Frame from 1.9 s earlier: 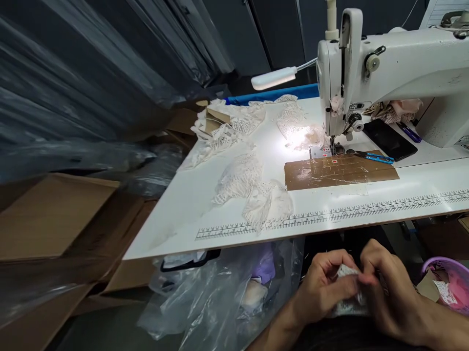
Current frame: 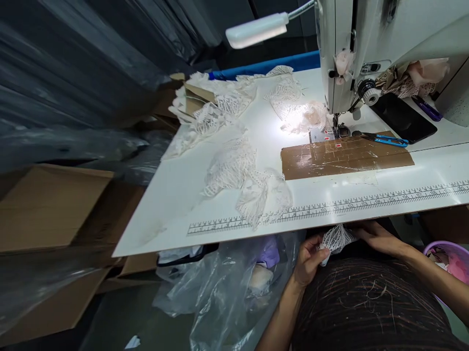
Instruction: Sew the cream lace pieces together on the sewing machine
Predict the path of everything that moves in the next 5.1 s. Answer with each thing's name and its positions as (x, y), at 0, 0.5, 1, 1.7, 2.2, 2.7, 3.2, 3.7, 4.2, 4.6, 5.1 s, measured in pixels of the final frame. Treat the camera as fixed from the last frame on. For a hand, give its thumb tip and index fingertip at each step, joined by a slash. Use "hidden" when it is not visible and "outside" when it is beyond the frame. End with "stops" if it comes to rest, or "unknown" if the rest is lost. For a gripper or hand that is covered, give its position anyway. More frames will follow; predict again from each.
cream lace piece: (336, 240) (341, 242) (346, 245) (345, 251) (345, 254) (345, 255) (342, 279) (344, 269) stops
right hand: (352, 230)/(343, 227) (351, 255)/(332, 232) (350, 245)/(351, 247) (349, 243)/(345, 242) (360, 238)/(355, 234) (356, 240)/(356, 247) (369, 238)/(369, 249) (353, 249)/(357, 255) (354, 242)/(353, 236) (359, 239)/(356, 233) (353, 252)/(348, 241)

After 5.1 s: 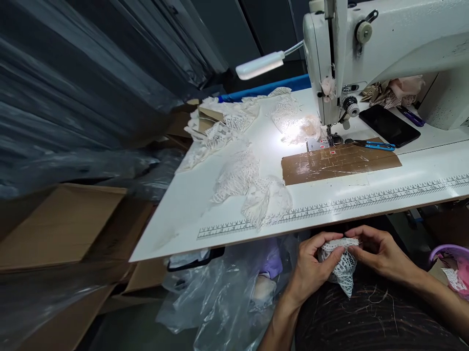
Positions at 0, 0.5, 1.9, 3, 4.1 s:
cream lace piece: (341, 263) (360, 236) (357, 230) (357, 234) (363, 254)
left hand: (343, 247)/(344, 239) (352, 249)/(352, 243) (351, 239)/(348, 230) (355, 236)/(352, 234) (356, 254)/(361, 231)
right hand: (349, 247)/(345, 239) (370, 251)/(364, 258) (366, 242)/(363, 237) (365, 237)/(362, 239) (372, 239)/(360, 234)

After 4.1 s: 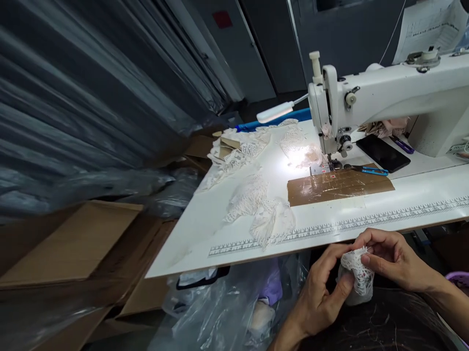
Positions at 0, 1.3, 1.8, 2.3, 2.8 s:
cream lace piece: (357, 274) (317, 180) (316, 178) (313, 179) (295, 170)
left hand: (351, 274)/(357, 252) (317, 175)/(318, 179) (319, 173)/(319, 176) (319, 173)/(317, 184) (295, 149)/(291, 155)
right hand: (362, 258)/(354, 254) (326, 181)/(327, 180) (322, 171)/(327, 179) (327, 173)/(326, 176) (307, 169)/(310, 171)

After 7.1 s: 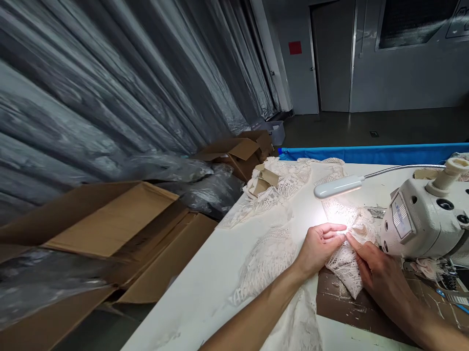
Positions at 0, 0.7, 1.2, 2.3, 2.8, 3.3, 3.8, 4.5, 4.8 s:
left hand: (350, 238)/(347, 229) (351, 239)/(348, 229) (351, 239)/(348, 230) (350, 239)/(348, 229) (350, 239)/(348, 229) (351, 239)/(348, 229) (350, 238)/(349, 232) (348, 239)/(349, 244) (351, 241)/(353, 245)
right hand: (359, 254)/(345, 237) (359, 256)/(345, 236) (358, 254)/(344, 233) (358, 253)/(344, 236) (359, 253)/(343, 236) (359, 252)/(343, 233) (356, 251)/(345, 233) (355, 247)/(346, 247) (357, 247)/(348, 247)

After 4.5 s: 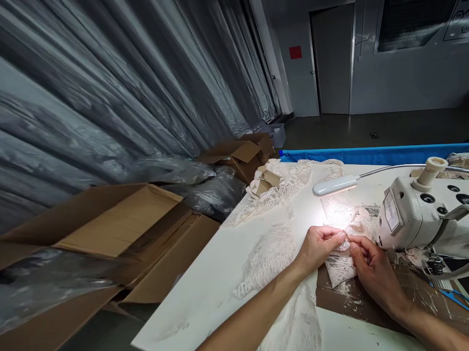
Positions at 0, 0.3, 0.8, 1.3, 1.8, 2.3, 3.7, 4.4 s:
right hand: (352, 243)/(343, 243) (354, 242)/(345, 243) (353, 245)/(343, 235) stops

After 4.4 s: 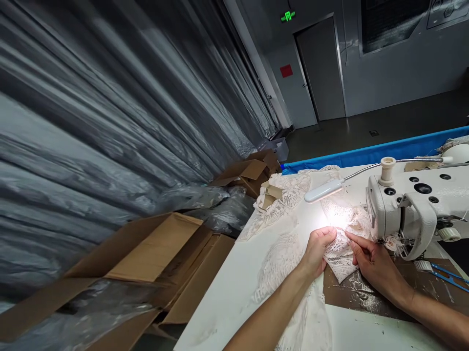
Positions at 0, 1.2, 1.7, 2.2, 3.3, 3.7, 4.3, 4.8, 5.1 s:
cream lace piece: (340, 256) (344, 260) (348, 330) outside outside (372, 339) (362, 300) stops
wooden-handled awl: hidden hidden (365, 297) hidden (388, 282) (377, 275) (367, 260) (366, 260) (372, 271)
left hand: (343, 230)/(344, 238) (347, 233)/(349, 238) (361, 304)/(362, 326) (386, 329)/(384, 303) (373, 296)/(367, 280) (367, 286)/(359, 269) (350, 274)/(360, 269) (359, 276)/(355, 268) (357, 280)/(354, 262)
right hand: (351, 244)/(344, 237) (352, 244)/(345, 246) (369, 316)/(357, 282) outside/(437, 320) (371, 293)/(376, 300) (364, 291)/(374, 302) (373, 277)/(371, 281) (375, 278)/(366, 275) (369, 280)/(363, 281)

